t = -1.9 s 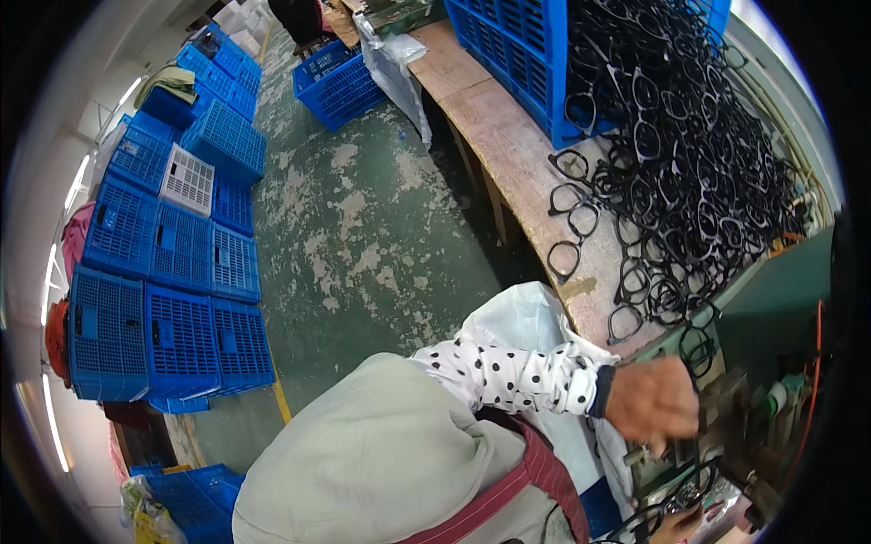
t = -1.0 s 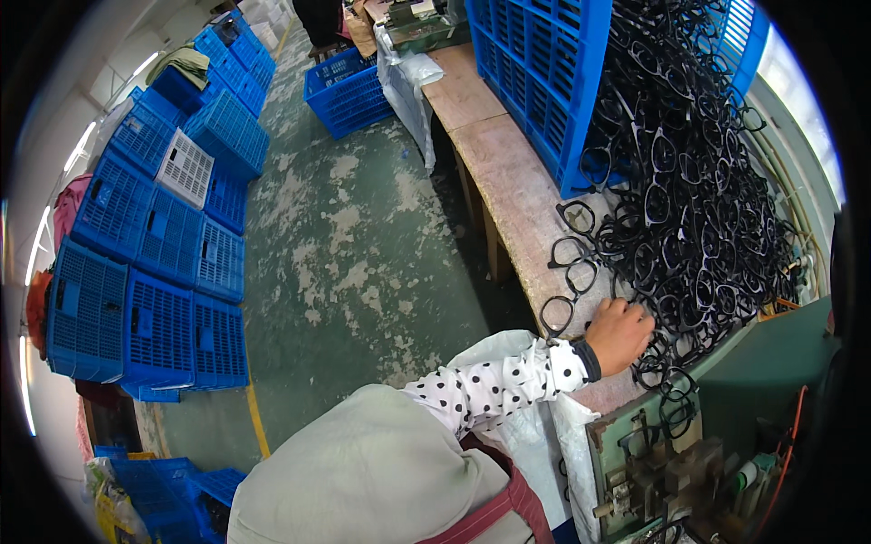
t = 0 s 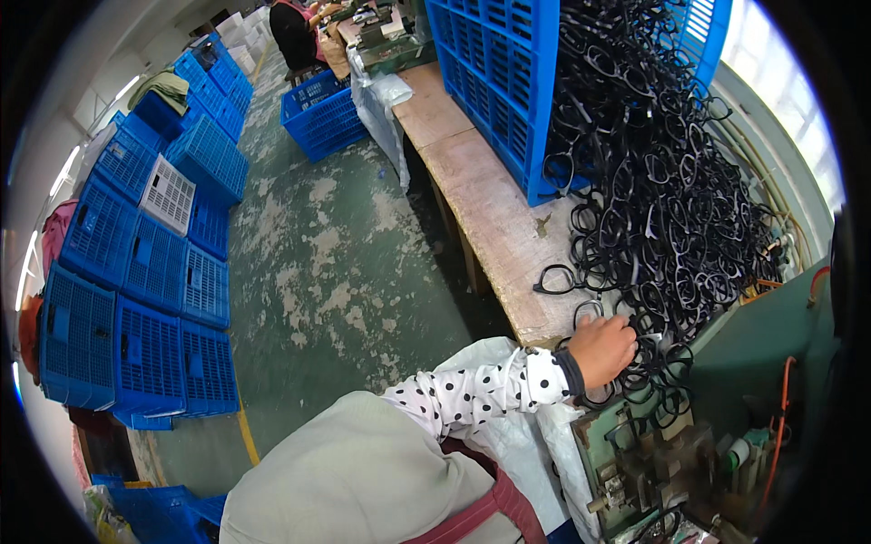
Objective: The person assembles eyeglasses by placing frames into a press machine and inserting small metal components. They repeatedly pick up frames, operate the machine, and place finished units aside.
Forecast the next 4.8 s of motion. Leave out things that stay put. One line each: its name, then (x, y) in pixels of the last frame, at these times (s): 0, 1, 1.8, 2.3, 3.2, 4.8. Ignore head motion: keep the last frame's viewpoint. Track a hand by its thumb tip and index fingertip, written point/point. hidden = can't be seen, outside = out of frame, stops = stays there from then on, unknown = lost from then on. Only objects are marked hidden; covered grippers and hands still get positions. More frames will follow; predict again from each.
black eyeglass frame: (615, 364) (727, 456) (733, 446) (732, 447) (730, 446) (641, 541)
left hand: (630, 347)/(619, 346) (729, 462)/(735, 447) (727, 456)/(734, 439) (732, 458)/(736, 440) (729, 455)/(734, 444) (630, 497)/(652, 481)
right hand: (660, 534)/(664, 536) (681, 488)/(709, 484) (694, 493)/(701, 495) (672, 490)/(681, 492) (668, 479)/(678, 482) (679, 535)/(678, 535)

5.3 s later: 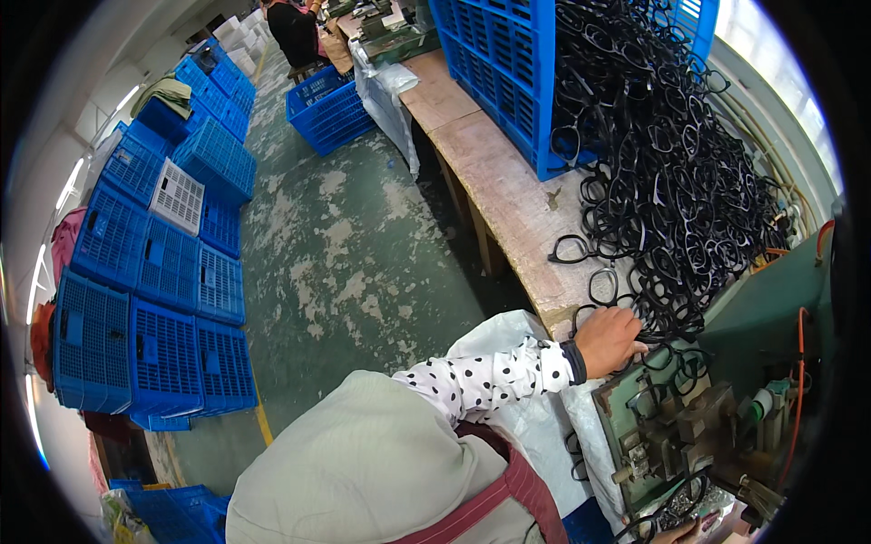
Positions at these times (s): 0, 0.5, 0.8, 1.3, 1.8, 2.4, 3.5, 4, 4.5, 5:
black eyeglass frame: (599, 305) (639, 329) (657, 362) (635, 487) (630, 483) (619, 451) hidden hidden hidden hidden
black eyeglass frame: hidden hidden hidden hidden hidden (606, 286) (642, 438) (632, 484) stops
left hand: (641, 352)/(633, 332) (649, 330)/(675, 305) (677, 377)/(701, 367) (636, 508)/(663, 519) (631, 509)/(661, 518) (633, 261)/(640, 279) (660, 477)/(688, 474) (634, 506)/(661, 515) (647, 438)/(669, 427) (661, 299)/(656, 291)
right hand: (694, 519)/(695, 522) (697, 484)/(709, 477) (694, 472)/(716, 468) (705, 485)/(728, 490) (685, 502)/(688, 503) (684, 503)/(691, 500) (704, 453)/(730, 454) (679, 497)/(691, 499) (688, 507)/(691, 506) (686, 507)/(692, 508)

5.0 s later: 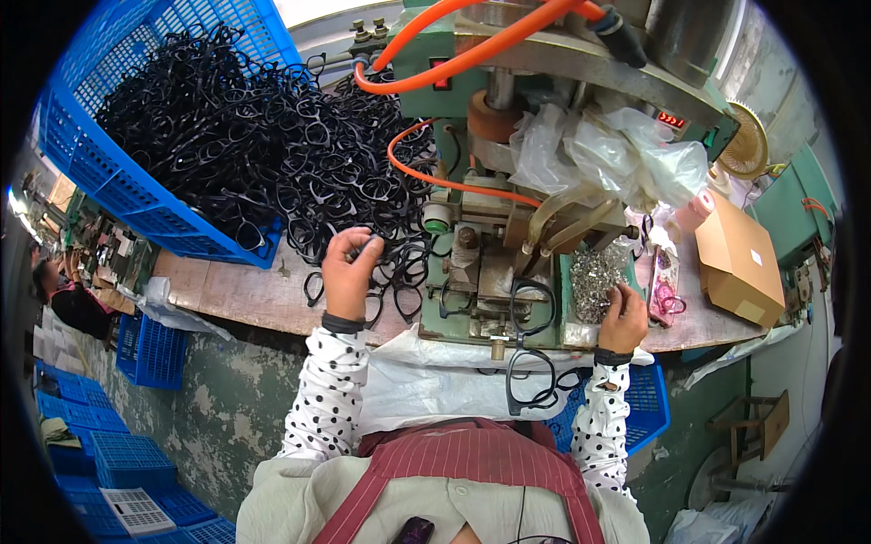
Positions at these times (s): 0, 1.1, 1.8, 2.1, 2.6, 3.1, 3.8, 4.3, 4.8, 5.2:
black eyeglass frame: (359, 253) (426, 283) (421, 215) (521, 347) (531, 344) (529, 341) (529, 341) (526, 333) hidden hidden
black eyeglass frame: hidden hidden hidden hidden hidden hidden (351, 236) (444, 297) (534, 351) (530, 352)
left hand: (379, 245)/(373, 245) (432, 280)/(427, 254) (440, 236)/(441, 219) (518, 356)/(540, 342) (523, 360)/(549, 342) (360, 209)/(363, 193) (346, 216)/(357, 222) (442, 282)/(442, 260) (525, 363)/(548, 341) (523, 361)/(548, 342)
right hand: (617, 290)/(623, 284) (546, 281)/(553, 266) (521, 269)/(557, 246) (566, 264)/(593, 242) (605, 293)/(611, 292) (615, 292)/(618, 288) (581, 286)/(581, 270) (525, 276)/(555, 247) (605, 275)/(625, 259) (605, 294)/(611, 291)

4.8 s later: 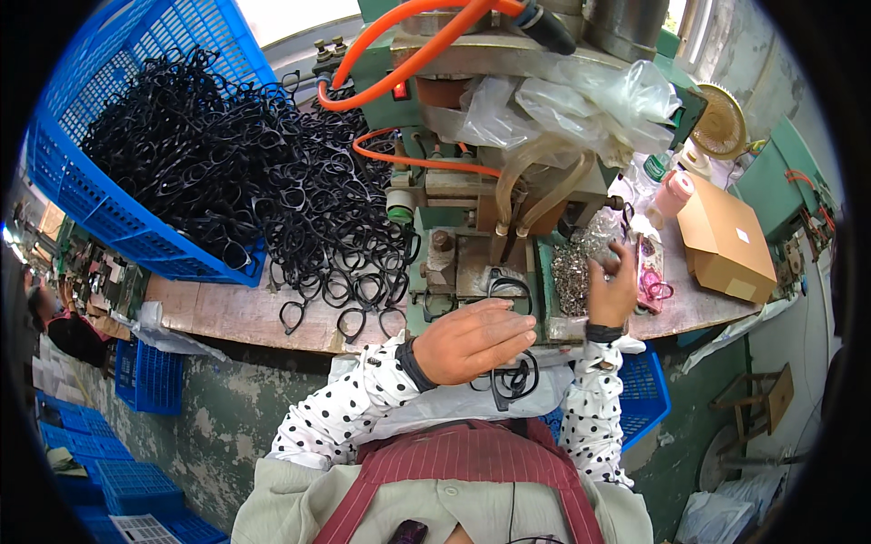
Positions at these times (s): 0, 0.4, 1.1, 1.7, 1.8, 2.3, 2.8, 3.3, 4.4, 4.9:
black eyeglass frame: hidden hidden (364, 253) (418, 295) (433, 301) (400, 219) (507, 341) (510, 340) hidden (506, 349)
left hand: (510, 358)/(530, 334) (509, 356)/(531, 335) (368, 260)/(378, 249) (426, 287)/(427, 273) (445, 300)/(447, 285) (415, 232)/(412, 213) (503, 355)/(521, 336) (511, 355)/(531, 333) unknown
right hand: (587, 267)/(606, 250) (589, 285)/(595, 282) (597, 282)/(598, 276) (553, 275)/(559, 267) (540, 278)/(546, 269) (495, 273)/(525, 247) (538, 258)/(563, 230) (584, 286)/(589, 281) (642, 273)/(647, 268) (613, 272)/(617, 268)

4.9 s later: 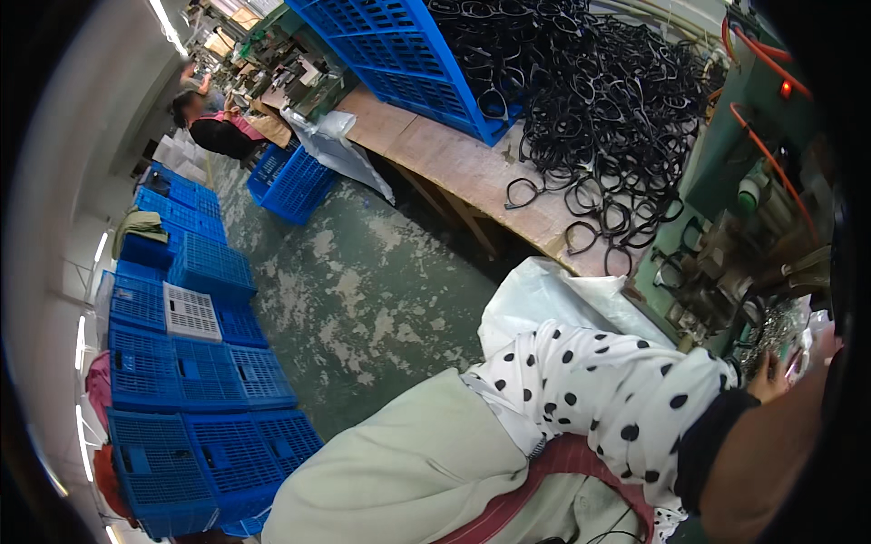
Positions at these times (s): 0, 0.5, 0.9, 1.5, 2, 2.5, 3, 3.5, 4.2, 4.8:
black eyeglass frame: hidden hidden (648, 156) (609, 181) (724, 175) (715, 358) (714, 359) (712, 359) (712, 359) hidden
black eyeglass frame: hidden hidden hidden hidden hidden hidden hidden (576, 250) (589, 218) (647, 288)
right hand: (770, 357)/(772, 357) (767, 364)/(770, 361) (764, 363)/(766, 359) (759, 346)/(766, 337) (741, 296)/(767, 285) (770, 328)/(792, 324) (756, 361)/(760, 360) (765, 369)/(768, 366) (756, 331)/(761, 314) (745, 289)/(773, 277)

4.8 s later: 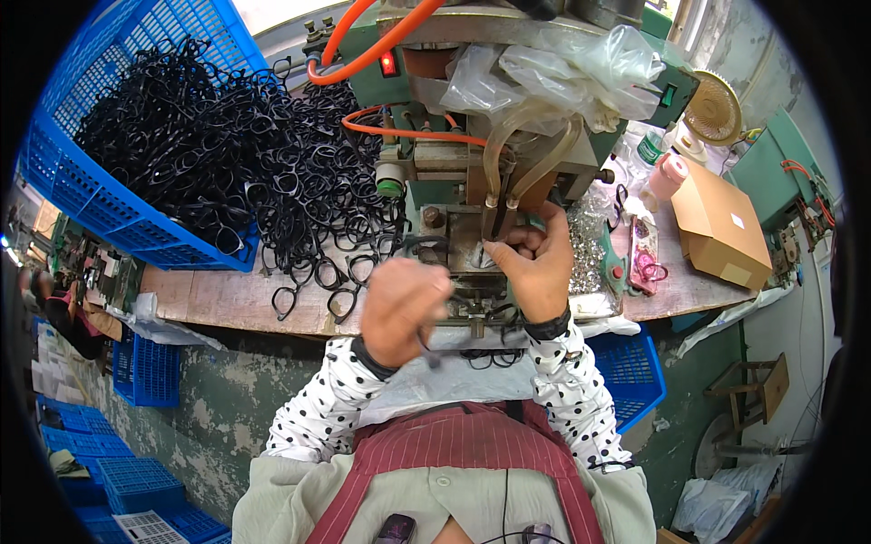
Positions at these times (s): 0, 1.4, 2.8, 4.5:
black eyeglass frame: (425, 299) (512, 311) hidden hidden
black eyeglass frame: hidden (294, 216) (427, 209) (296, 540)
left hand: (449, 309)/(447, 284) (299, 232)/(308, 224) (409, 195)/(405, 195) outside
right hand: (490, 243)/(521, 206) (590, 255)/(594, 249) (491, 248)/(522, 218) unknown

